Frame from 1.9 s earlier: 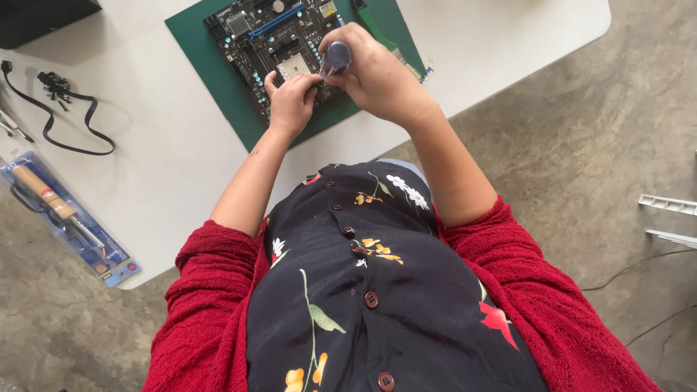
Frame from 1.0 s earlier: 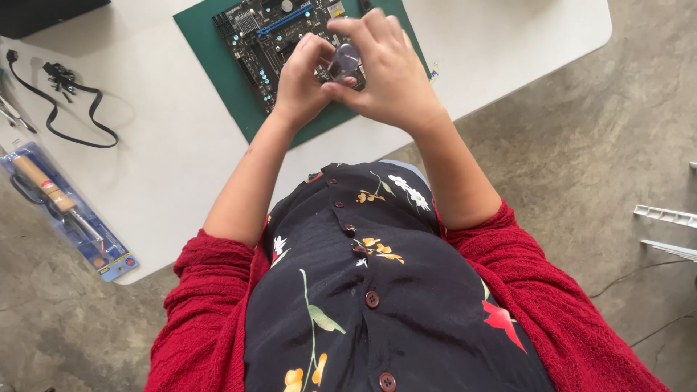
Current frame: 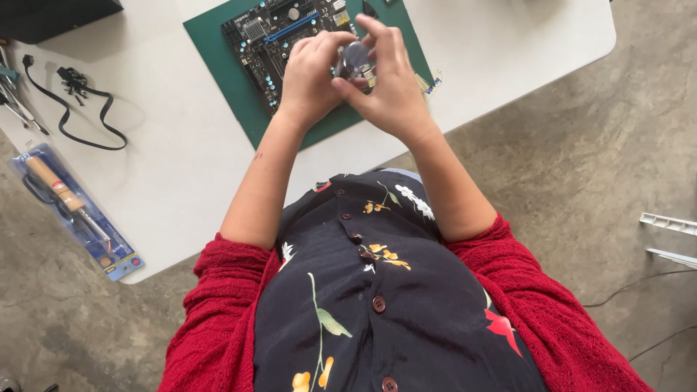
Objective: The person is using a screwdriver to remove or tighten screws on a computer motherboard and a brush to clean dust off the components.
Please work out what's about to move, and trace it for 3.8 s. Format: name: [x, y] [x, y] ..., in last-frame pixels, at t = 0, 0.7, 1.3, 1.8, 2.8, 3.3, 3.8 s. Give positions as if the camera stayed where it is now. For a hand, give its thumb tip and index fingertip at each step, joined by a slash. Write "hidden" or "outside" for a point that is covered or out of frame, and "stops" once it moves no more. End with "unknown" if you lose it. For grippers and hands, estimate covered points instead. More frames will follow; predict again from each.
clear-handled screwdriver: [352, 60] [385, 55] [388, 74] [382, 81] [314, 93] [314, 97] [310, 89]
left hand: [366, 83]/[351, 42] [324, 103]/[329, 80] [68, 120]/[74, 109] [65, 87]/[72, 83] [312, 108]/[311, 104] [310, 107]/[309, 108] [313, 105]/[304, 74]
right hand: [335, 81]/[359, 21] [381, 58]/[416, 16] [396, 63]/[426, 35] [384, 78]/[414, 49] [308, 107]/[310, 80] [313, 111]/[309, 87] [318, 108]/[294, 83]

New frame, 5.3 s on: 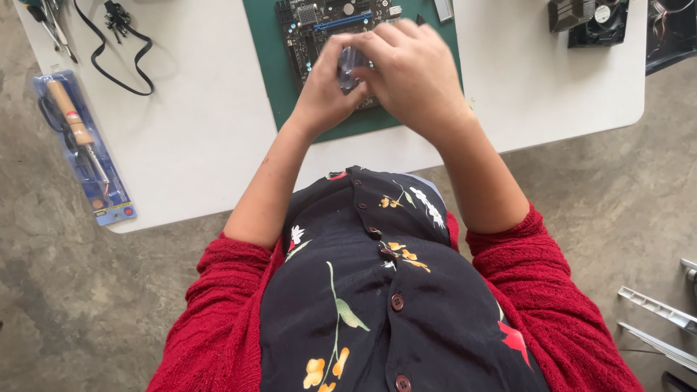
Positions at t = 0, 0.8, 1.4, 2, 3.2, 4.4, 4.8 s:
clear-handled screwdriver: [351, 65] [334, 74] [345, 68] [350, 63] [352, 56] [349, 65] [357, 69]
left hand: [366, 81]/[363, 40] [349, 82]/[353, 57] [370, 86]/[352, 55] [354, 77]/[354, 53] [371, 71]/[355, 32] [366, 72]/[356, 54] [359, 76]/[357, 63]
right hand: [359, 70]/[359, 47] [354, 86]/[338, 35] [371, 57]/[343, 43] [354, 81]/[340, 41] [338, 72]/[332, 25] [338, 83]/[338, 36] [340, 83]/[339, 37]

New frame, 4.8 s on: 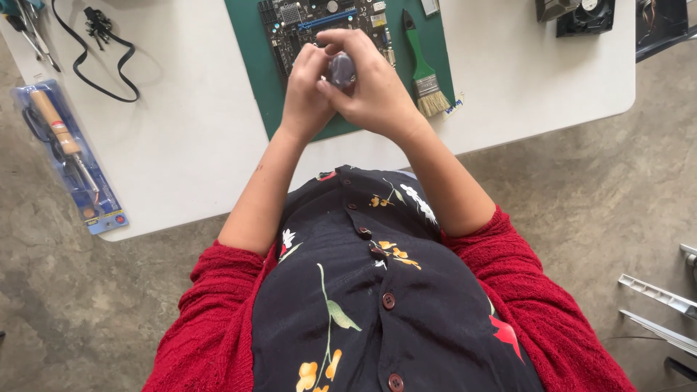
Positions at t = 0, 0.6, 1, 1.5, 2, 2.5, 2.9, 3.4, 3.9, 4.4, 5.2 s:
clear-handled screwdriver: [341, 70] [344, 66] [389, 51] [418, 56] [428, 50] [436, 52] [412, 64] [346, 89] [343, 79] [284, 101] [287, 86]
small black plastic bracket: hidden hidden [341, 88] [344, 86] [340, 86] [331, 86] [325, 108] [322, 81] [328, 65] [294, 92] [314, 99]
left hand: [345, 76]/[341, 64] [346, 77]/[341, 63] [327, 103]/[326, 92] [334, 99]/[327, 96] [324, 89]/[325, 84] [326, 90]/[330, 80] [327, 85]/[329, 80] [307, 50]/[310, 42] [293, 63]/[312, 62] [226, 89]/[234, 96] [95, 35]/[96, 29]
right hand: [324, 85]/[320, 39] [321, 84]/[335, 53] [358, 53]/[382, 28] [384, 57]/[405, 39] [386, 56]/[406, 40] [401, 54]/[417, 50] [389, 67]/[400, 63] [329, 104]/[336, 76] [334, 77]/[341, 65] [303, 106]/[302, 88] [321, 108]/[326, 96]

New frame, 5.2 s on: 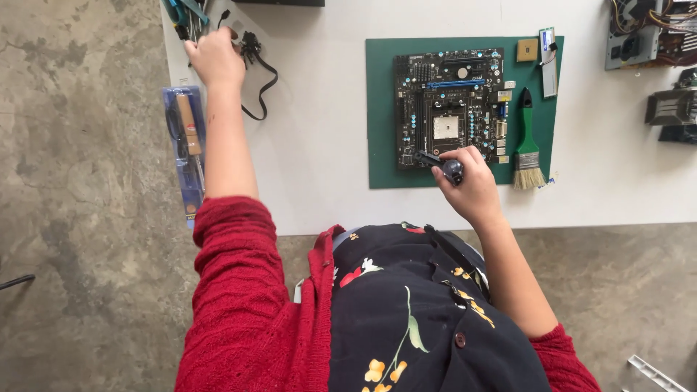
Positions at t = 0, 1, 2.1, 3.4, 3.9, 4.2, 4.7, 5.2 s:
clear-handled screwdriver: [452, 171] [438, 171] [497, 190] [433, 193] stops
green-handled paintbrush: [527, 144] [527, 144] [527, 144] [597, 176] [515, 222] [512, 233] [523, 237] [525, 228]
small black plastic bracket: [430, 159] [425, 162] hidden [396, 165] [410, 160] [409, 151] [409, 157] [411, 151]
left hand: [229, 48]/[231, 43] [244, 84]/[229, 84] [255, 62]/[251, 61] [394, 158]/[394, 150] [407, 157]/[410, 148] [406, 155]/[409, 145] [404, 158]/[408, 150] [408, 154]/[412, 145]
right hand: [436, 170]/[443, 160] [423, 169]/[428, 154] [558, 190]/[533, 188] [576, 164]/[579, 154] [489, 216]/[491, 203] [482, 223]/[482, 214] [490, 229]/[489, 219] [492, 221]/[493, 211]

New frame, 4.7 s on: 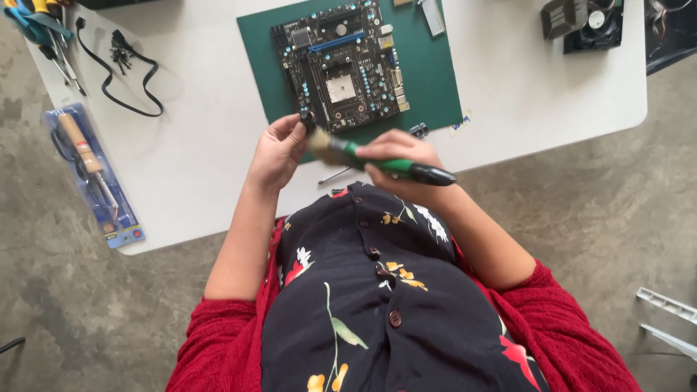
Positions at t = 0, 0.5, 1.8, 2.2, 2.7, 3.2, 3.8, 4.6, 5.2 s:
green-handled paintbrush: [376, 160] [373, 149] [464, 120] [467, 122] [481, 117] [483, 118] [482, 116] [484, 117] [497, 116]
small black plastic bracket: [307, 122] [300, 114] [454, 106] [458, 107] [472, 102] [474, 104] [474, 101] [477, 102] [490, 100]
left hand: [301, 124]/[304, 116] [296, 118]/[301, 108] [363, 52]/[345, 29] [361, 56]/[339, 33] [335, 40]/[328, 33] [340, 29]/[334, 35] [340, 33]/[312, 29] [341, 30]/[321, 37] [330, 31]/[327, 39]
right hand: [366, 166]/[359, 155] [364, 157]/[358, 145] [451, 118]/[456, 104] [460, 115]/[460, 105] [469, 114]/[473, 100] [473, 114]/[477, 101] [475, 110]/[477, 97] [479, 110]/[479, 100] [490, 109]/[492, 100]

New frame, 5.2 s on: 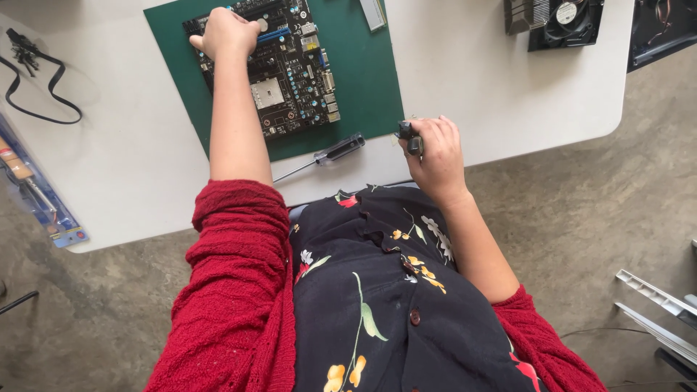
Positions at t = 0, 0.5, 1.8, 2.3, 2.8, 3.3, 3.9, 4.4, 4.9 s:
green-handled paintbrush: [415, 145] [417, 148] [408, 153] [410, 153] [380, 133] [274, 175] [265, 206] [244, 216] [253, 211]
small black plastic bracket: [405, 130] [407, 132] [400, 138] [403, 138] [371, 122] [265, 159] [222, 156] [217, 157] [217, 150]
silver coin cell battery: [262, 25] [263, 26] [344, 10] stops
left hand: [257, 24]/[253, 35] [263, 30]/[254, 28] [346, 10]/[329, 9] outside [364, 138]/[368, 119] [276, 170]/[272, 158] [214, 155]/[223, 147] [214, 159]/[218, 150] [215, 153]/[219, 143]
right hand: [405, 139]/[407, 130] [406, 142]/[409, 132] [408, 150]/[402, 135] [413, 152]/[407, 133] [366, 134]/[373, 123] [273, 179]/[265, 158] [254, 212]/[255, 195] [234, 218]/[228, 209] [239, 208]/[239, 205]

